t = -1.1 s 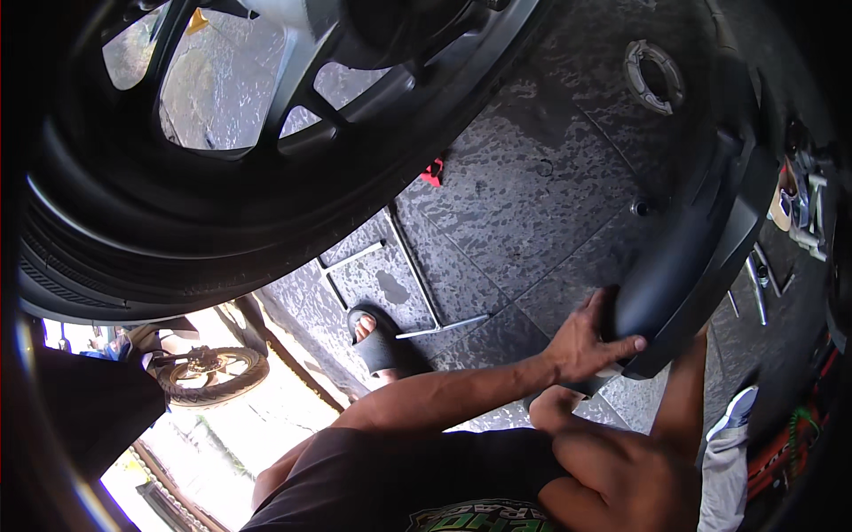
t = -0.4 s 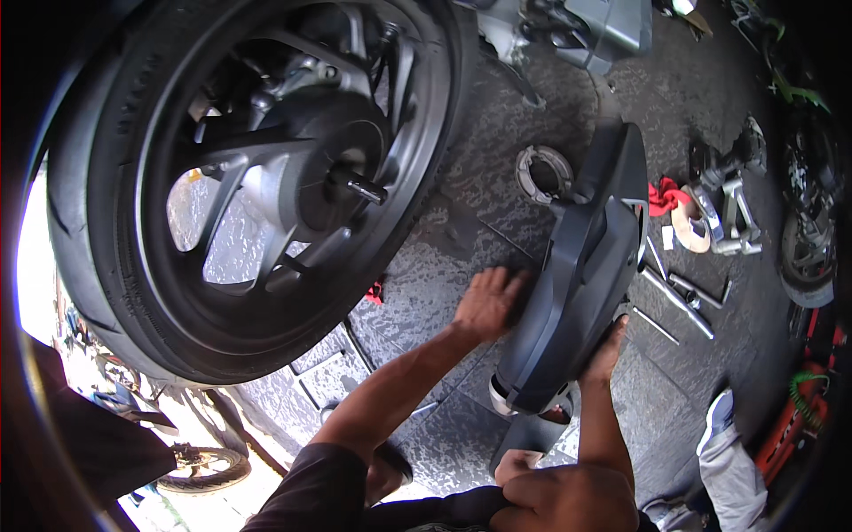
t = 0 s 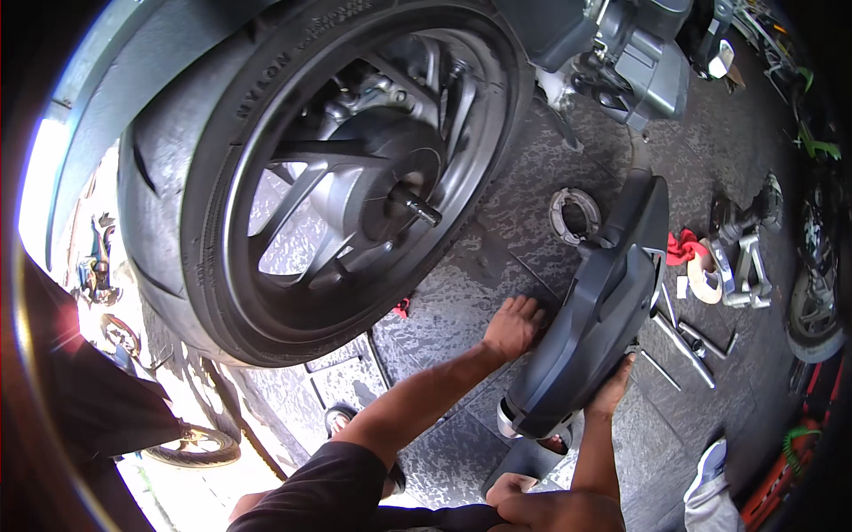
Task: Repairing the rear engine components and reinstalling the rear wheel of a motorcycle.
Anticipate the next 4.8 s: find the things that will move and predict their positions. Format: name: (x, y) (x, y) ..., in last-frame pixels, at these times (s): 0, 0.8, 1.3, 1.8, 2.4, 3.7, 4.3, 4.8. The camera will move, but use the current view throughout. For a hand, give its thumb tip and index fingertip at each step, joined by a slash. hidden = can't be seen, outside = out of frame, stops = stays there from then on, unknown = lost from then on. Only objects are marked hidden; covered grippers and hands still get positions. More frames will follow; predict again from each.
black exhaust muffler: (595, 317) (612, 295) stops
small metal axle spacer: hidden (490, 288) (449, 220) (429, 205) hidden (406, 195) stops
silver swingarm bracket: (748, 273) (748, 273) (748, 273) (748, 273) (748, 273) (748, 273) (736, 276) (791, 336)
left hand: (534, 327)/(537, 314) (465, 274)/(493, 277) (424, 225)/(447, 229) (399, 252)/(444, 236) (433, 285)/(449, 278) (418, 394)/(405, 386) (391, 459)/(393, 474) (510, 394)/(495, 414)
right hand: (636, 355)/(613, 339) (512, 284)/(515, 274) (479, 266)/(494, 223) (424, 214)/(445, 189) (393, 215)/(418, 174) (620, 458)/(629, 464) (731, 281)/(726, 294) (769, 328)/(759, 318)

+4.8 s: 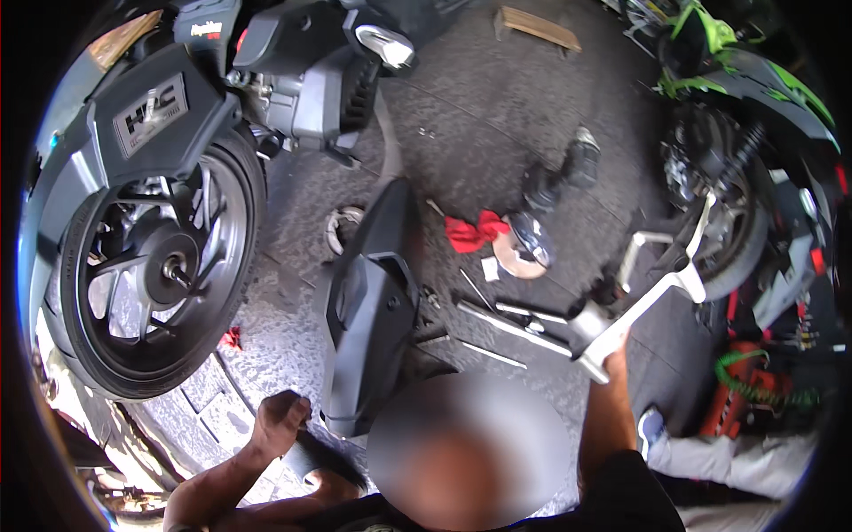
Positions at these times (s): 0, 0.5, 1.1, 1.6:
silver swingarm bracket: (651, 293) (487, 375) (251, 261) (235, 235)
left hand: (297, 404)/(300, 422) (246, 409)/(254, 418) (128, 420)/(146, 428) (117, 401)/(139, 409)
right hand: (619, 288)/(603, 279) (417, 334)/(393, 317) (244, 295)/(241, 292) (234, 266)/(237, 260)

